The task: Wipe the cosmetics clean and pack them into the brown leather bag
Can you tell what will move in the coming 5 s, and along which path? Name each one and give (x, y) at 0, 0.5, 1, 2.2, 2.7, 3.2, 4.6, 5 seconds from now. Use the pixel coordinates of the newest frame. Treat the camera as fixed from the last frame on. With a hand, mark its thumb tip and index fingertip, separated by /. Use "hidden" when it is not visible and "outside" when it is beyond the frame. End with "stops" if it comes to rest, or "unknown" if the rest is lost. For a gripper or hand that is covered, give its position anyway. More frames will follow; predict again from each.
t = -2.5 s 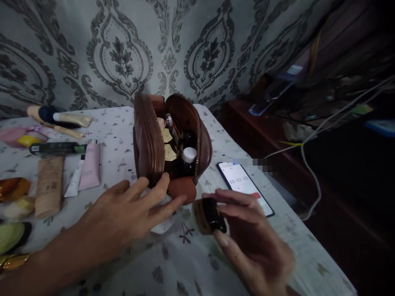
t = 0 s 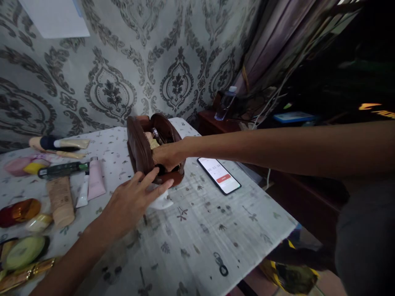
white wipe: (162, 201) (162, 201) (160, 201) hidden (127, 242) outside (22, 160) (13, 163)
small pink jar with yellow lid: (36, 166) (36, 166) (36, 166) (36, 166) (36, 166) (36, 166) (36, 166) (27, 169)
left hand: (133, 193)/(169, 181) (135, 195)/(168, 182) (132, 196)/(167, 181) (129, 201)/(169, 183) (95, 250)/(124, 223) outside (25, 166)/(27, 158) (46, 164)/(36, 162)

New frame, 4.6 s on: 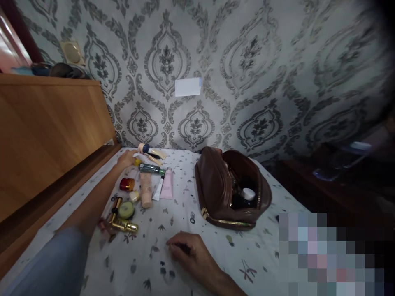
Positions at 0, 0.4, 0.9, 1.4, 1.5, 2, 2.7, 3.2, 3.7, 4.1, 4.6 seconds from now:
white wipe: (136, 154) (134, 154) (132, 155) (194, 231) (191, 225) (195, 233) (172, 242) (181, 238) (175, 241) stops
small pink jar with yellow lid: (137, 161) (136, 161) (135, 160) (175, 217) (191, 239) (193, 247) (185, 235) (191, 240) (184, 240) (179, 251) (183, 248)
left hand: (136, 158)/(137, 153) (143, 161)/(138, 157) (140, 161)/(136, 158) (189, 237)/(187, 218) (187, 232)/(186, 211) (197, 234)/(195, 237) (181, 215)/(179, 219) (193, 239)/(191, 226) (183, 226)/(183, 233) (182, 226)/(177, 237) (184, 233)/(184, 237)
right hand: (171, 247)/(165, 247) (173, 248)/(165, 247) (171, 243)/(167, 241) (193, 230)/(186, 221) (194, 234)/(185, 228) (181, 251)/(183, 234) (179, 247)/(183, 228) (198, 232)/(189, 238) (184, 248)/(185, 239) (183, 247)/(179, 252) (186, 230)/(178, 256)

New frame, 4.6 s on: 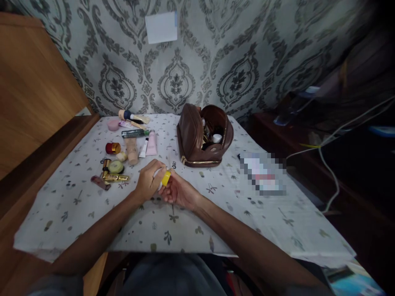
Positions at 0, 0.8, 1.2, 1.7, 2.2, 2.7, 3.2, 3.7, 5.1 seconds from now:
white wipe: (159, 175) (160, 171) (160, 184) (168, 174) (158, 193) (165, 178) (171, 182) hidden hidden
small pink jar with yellow lid: (165, 178) (167, 171) (166, 172) (171, 175) (164, 189) (169, 176) (190, 168) (224, 154) hidden
left hand: (165, 167)/(166, 173) (170, 173)/(167, 165) (157, 160)/(161, 173) (168, 171)/(173, 167) (167, 168)/(162, 178) (171, 172)/(171, 172) (167, 173)/(163, 184) (192, 155)/(200, 153) (186, 158)/(211, 151)
right hand: (167, 167)/(162, 185) (170, 166)/(166, 182) (161, 182)/(166, 168) (165, 182)/(168, 174) (161, 193)/(161, 183) (166, 184)/(169, 177) (163, 188)/(167, 180) (215, 162)/(213, 150) (198, 143)/(201, 145)

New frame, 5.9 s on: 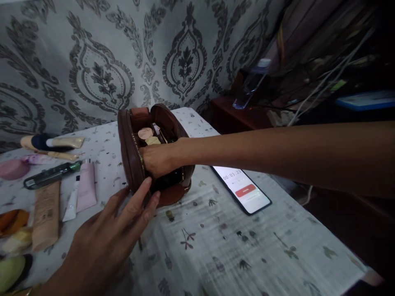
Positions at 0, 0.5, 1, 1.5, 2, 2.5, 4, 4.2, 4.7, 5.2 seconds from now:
white wipe: hidden hidden hidden hidden hidden hidden (73, 287) (77, 289) (78, 293) outside
shiny gold cosmetic tube: outside outside outside outside outside outside (112, 249) (112, 241) (113, 247) (108, 249)
left hand: (123, 217)/(157, 195) (117, 262)/(141, 233) (137, 265)/(153, 241) (132, 258)/(152, 241) (147, 264)/(146, 237) (87, 271)/(102, 248) (54, 279)/(77, 239) (64, 268)/(80, 238) (73, 274)/(86, 255) (51, 281)/(65, 294)
right hand: (143, 174)/(150, 176) (168, 167)/(183, 170) (187, 184)/(177, 185) (183, 192)/(175, 198) (179, 213)/(147, 212) outside (103, 284)/(101, 282) (94, 287)/(102, 264) (89, 294)/(104, 279) outside/(94, 274)

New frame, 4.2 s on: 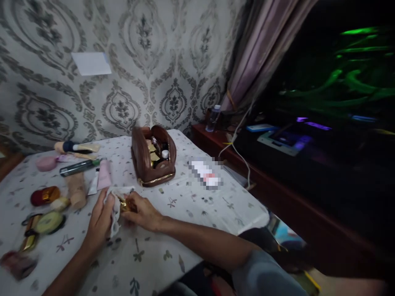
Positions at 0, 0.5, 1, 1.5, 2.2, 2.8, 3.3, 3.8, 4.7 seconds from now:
white wipe: (115, 210) (116, 210) (114, 214) (117, 210) (119, 208) (116, 207) (109, 205) (114, 211) (108, 204)
shiny gold cosmetic tube: (125, 205) (127, 207) (124, 207) (123, 206) (128, 197) (127, 205) (121, 203) stops
left hand: (113, 193)/(114, 189) (117, 196)/(118, 196) (110, 194)/(110, 208) (115, 195)/(116, 202) (125, 197)/(127, 198) (123, 196)/(125, 197) (114, 191)/(115, 191) (117, 192)/(121, 193) (111, 190)/(111, 199)
right hand: (121, 216)/(125, 205) (120, 216)/(127, 210) (115, 218)/(121, 210) (116, 221)/(126, 209) (119, 210)/(126, 203) (118, 214)/(124, 206) (121, 211)/(124, 203) (123, 206)/(133, 213) (124, 209)/(125, 202)

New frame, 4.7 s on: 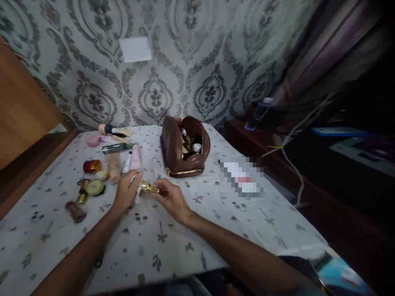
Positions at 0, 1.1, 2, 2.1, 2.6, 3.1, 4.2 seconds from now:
white wipe: (138, 186) (143, 189) (154, 187) (153, 188) (143, 189) (137, 194) (139, 185)
shiny gold cosmetic tube: (149, 187) (154, 182) (157, 187) (158, 187) (154, 183) (148, 185) (150, 185)
left hand: (141, 173)/(140, 182) (150, 183)/(151, 181) (156, 193)/(155, 187) (156, 195)/(155, 187) (152, 189)/(144, 189) (141, 175)/(138, 188) (151, 191)/(147, 187)
right hand: (151, 194)/(151, 187) (159, 178)/(159, 181) (153, 185)/(157, 190) (155, 183)/(159, 189) (159, 178)/(159, 181) (155, 184)/(158, 184) (157, 180)/(161, 185)

